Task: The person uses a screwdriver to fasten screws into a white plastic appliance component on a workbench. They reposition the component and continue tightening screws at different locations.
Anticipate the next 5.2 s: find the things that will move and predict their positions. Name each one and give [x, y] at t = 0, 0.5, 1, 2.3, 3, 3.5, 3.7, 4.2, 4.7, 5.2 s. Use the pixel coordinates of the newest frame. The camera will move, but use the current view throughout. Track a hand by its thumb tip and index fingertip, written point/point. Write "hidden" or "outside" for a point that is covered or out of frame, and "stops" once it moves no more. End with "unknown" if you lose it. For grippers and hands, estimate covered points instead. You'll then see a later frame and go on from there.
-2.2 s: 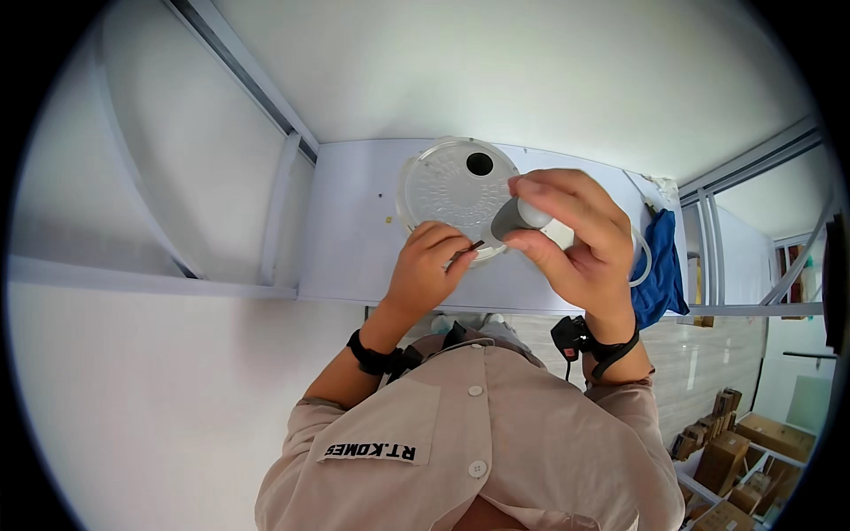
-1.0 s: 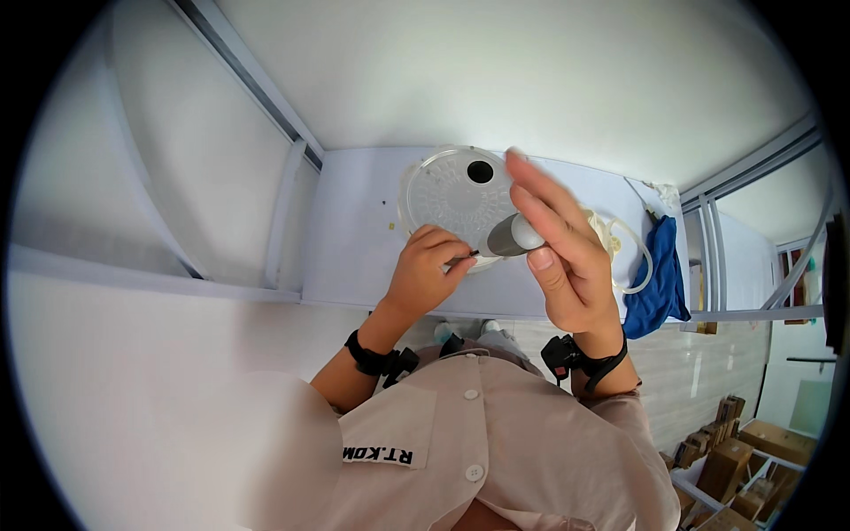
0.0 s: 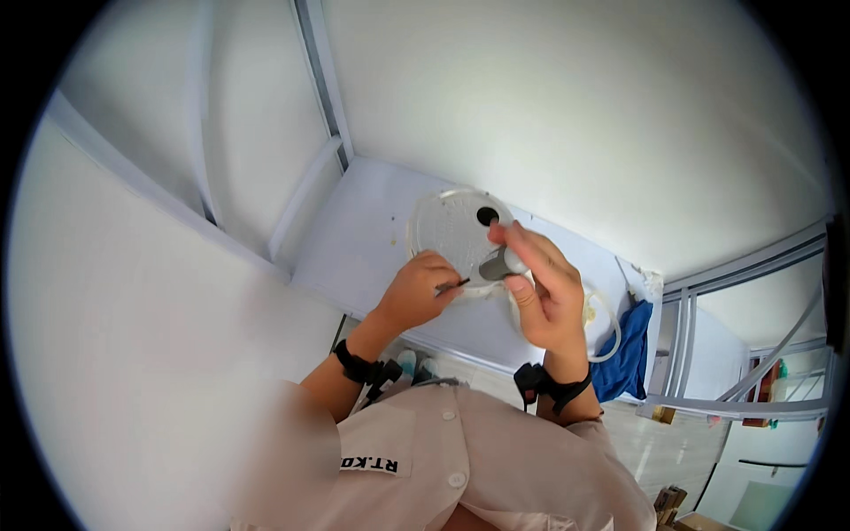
gray-handled screwdriver: [493, 267] [501, 267] [500, 258] [499, 267] [504, 263] [512, 284] [481, 303] [499, 293] [516, 286] [505, 296]
left hand: [456, 291]/[456, 282] [459, 290]/[460, 284] [459, 289]/[459, 282] [455, 290]/[458, 282] [461, 289]/[460, 279] [450, 288]/[451, 275] [434, 281]/[436, 268] [441, 295]/[438, 276] [440, 290]/[436, 277] [441, 245]/[436, 236]
right hand: [495, 277]/[507, 226] [493, 287]/[512, 242] [494, 272]/[512, 233] [469, 281]/[510, 222] [480, 278]/[512, 212] [491, 287]/[497, 254] [461, 302]/[465, 277] [467, 295]/[484, 275] [488, 293]/[501, 268] [481, 298]/[490, 279]

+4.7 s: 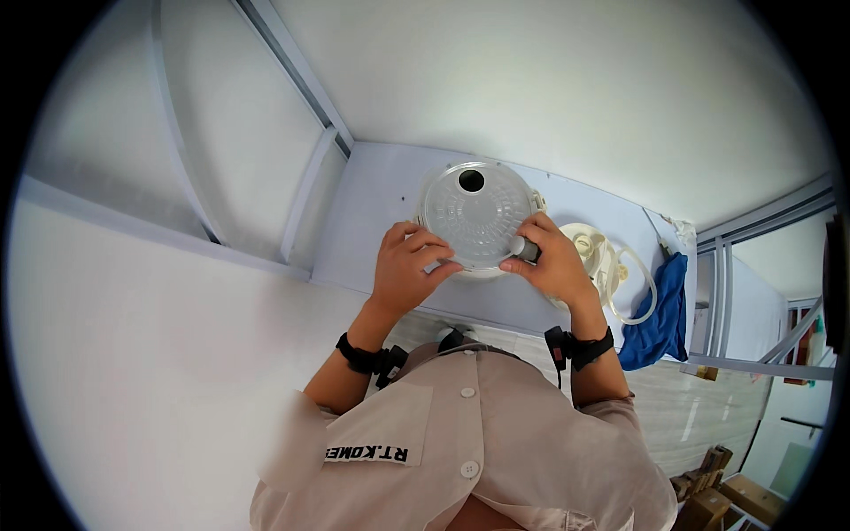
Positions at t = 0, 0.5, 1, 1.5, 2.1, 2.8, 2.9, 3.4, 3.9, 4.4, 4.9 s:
gray-handled screwdriver: [533, 254] [523, 265] [521, 265] [521, 267] [521, 266] [519, 265] [519, 266] [537, 261] [552, 255] [534, 253] [528, 247]
left hand: [454, 267]/[447, 254] [448, 221]/[441, 212] [471, 264]/[473, 259] [468, 269]/[472, 265] stops
right hand: [504, 264]/[515, 236] [498, 270]/[504, 249] [495, 271]/[507, 252] [494, 272]/[504, 251] [493, 271]/[502, 250] [492, 271]/[502, 249] [492, 271]/[502, 249] [504, 263]/[518, 243] [550, 284]/[559, 226] [513, 276]/[532, 231] [504, 263]/[526, 224]

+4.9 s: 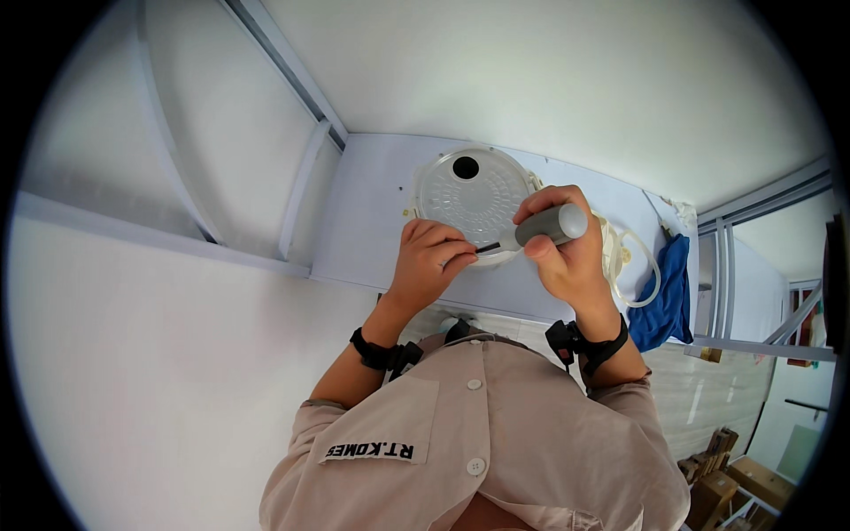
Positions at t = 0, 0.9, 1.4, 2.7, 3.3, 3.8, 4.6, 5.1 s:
gray-handled screwdriver: [533, 231] [511, 223] [514, 227] [508, 232] [507, 234] [506, 238] [492, 246] [501, 230]
right hand: [510, 249]/[529, 208] [473, 246]/[503, 163] [507, 237]/[508, 181] [493, 246]/[496, 201] [493, 248]/[497, 197] [486, 255]/[493, 203] [489, 267]/[481, 221] [491, 247]/[493, 204]

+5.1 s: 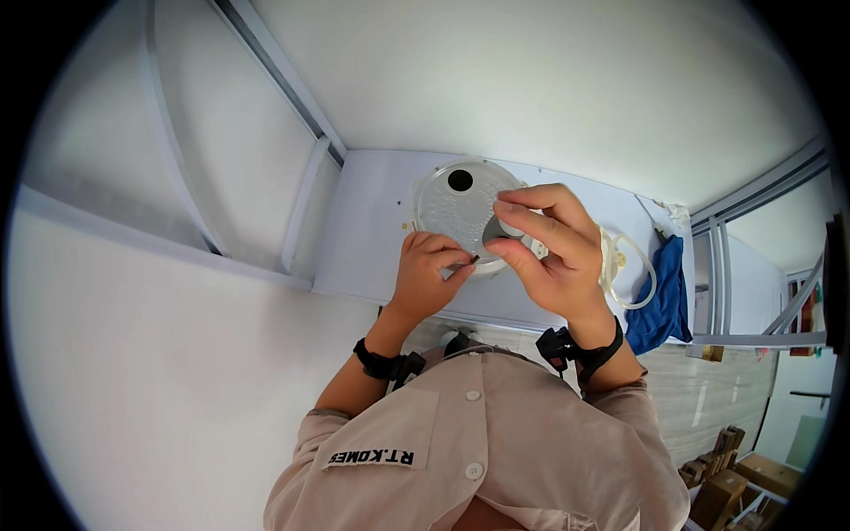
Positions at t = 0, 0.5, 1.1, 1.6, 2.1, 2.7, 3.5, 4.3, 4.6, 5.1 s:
gray-handled screwdriver: [497, 234] [497, 232] [503, 233] [493, 242] [489, 238] [482, 243] [478, 234] [509, 270] [515, 272] [531, 262]
left hand: [468, 268]/[467, 262] [467, 268]/[466, 264] [469, 268]/[469, 262] [470, 268]/[469, 262] [470, 268]/[465, 265] [470, 268]/[465, 263] [470, 267]/[464, 264] [432, 219]/[427, 209] [430, 217]/[427, 211] [431, 242]/[428, 239]
right hand: [488, 251]/[489, 209] [480, 254]/[487, 204] [498, 241]/[493, 203] [478, 256]/[476, 221] [483, 248]/[470, 217] [476, 264]/[468, 224] [484, 249]/[457, 194] [479, 277]/[483, 256] [478, 273]/[485, 261] [502, 271]/[505, 259]

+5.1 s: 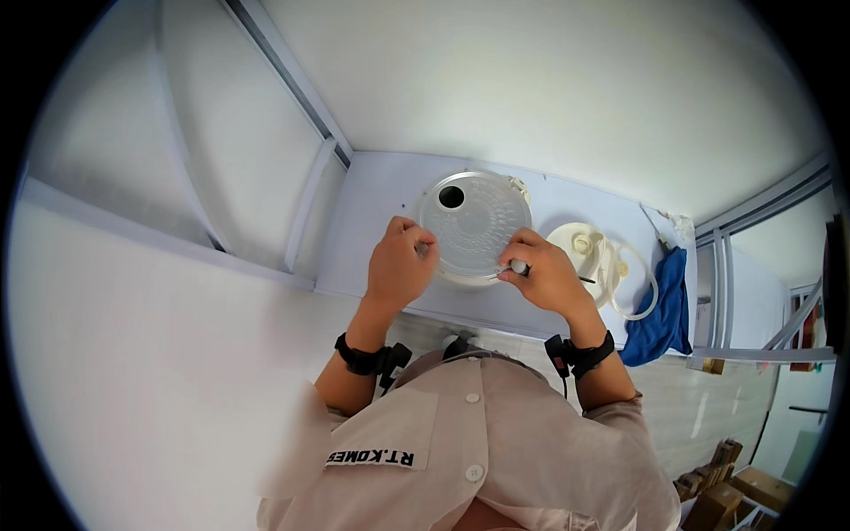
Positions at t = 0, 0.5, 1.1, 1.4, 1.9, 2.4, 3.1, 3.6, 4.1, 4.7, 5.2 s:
gray-handled screwdriver: [531, 269] [554, 261] [531, 274] [537, 263] [537, 265] [538, 265] [537, 265] [537, 266] [537, 265] [546, 257] [557, 251]
round white appliance lid with metal plate: [474, 227] [482, 223] [484, 221] [487, 218] stops
left hand: [433, 246]/[430, 243] [451, 254]/[448, 251] [453, 240]/[446, 235] [461, 248]/[461, 243] [449, 253]/[452, 246] [446, 258]/[464, 232] [441, 260]/[463, 242] [442, 259]/[463, 246] [444, 258]/[460, 248] [459, 260]/[462, 254] [476, 265]/[476, 259]
right hand: [502, 277]/[506, 266] [525, 264]/[525, 247] [499, 275]/[502, 266] [508, 268]/[511, 259] [508, 270]/[511, 259] [507, 270]/[512, 260] [507, 270]/[511, 260] [507, 271]/[511, 259] [507, 272]/[510, 258] [520, 267]/[521, 254] [530, 264]/[530, 249]

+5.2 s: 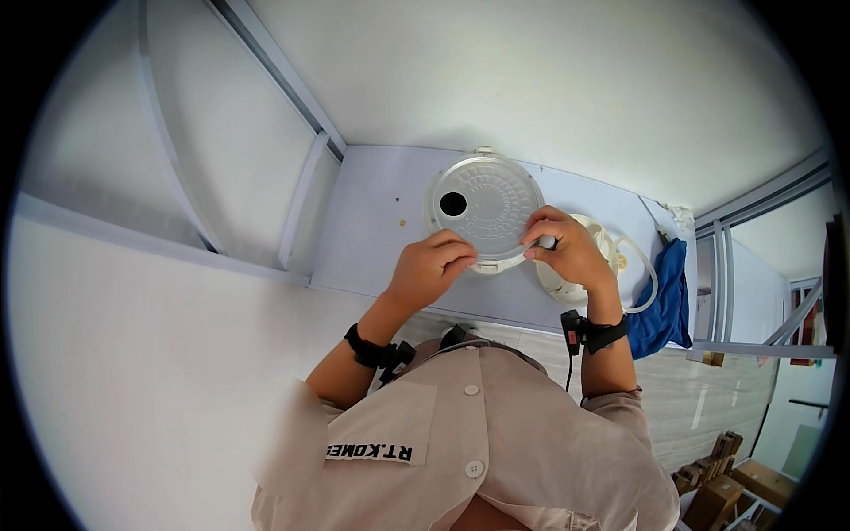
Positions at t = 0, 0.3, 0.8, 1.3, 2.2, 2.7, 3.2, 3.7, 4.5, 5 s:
gray-handled screwdriver: [554, 244] [554, 246] [568, 248] [545, 246] [536, 238] [532, 234] [533, 234] [524, 247] [519, 234] [510, 235]
right hand: [527, 257]/[527, 242] [529, 255]/[528, 240] [548, 246]/[540, 214] [543, 259]/[569, 194] [531, 248]/[554, 191] [523, 250]/[542, 192] [526, 251]/[546, 196] [519, 270]/[527, 210] [518, 250]/[524, 164] [490, 265]/[499, 201]

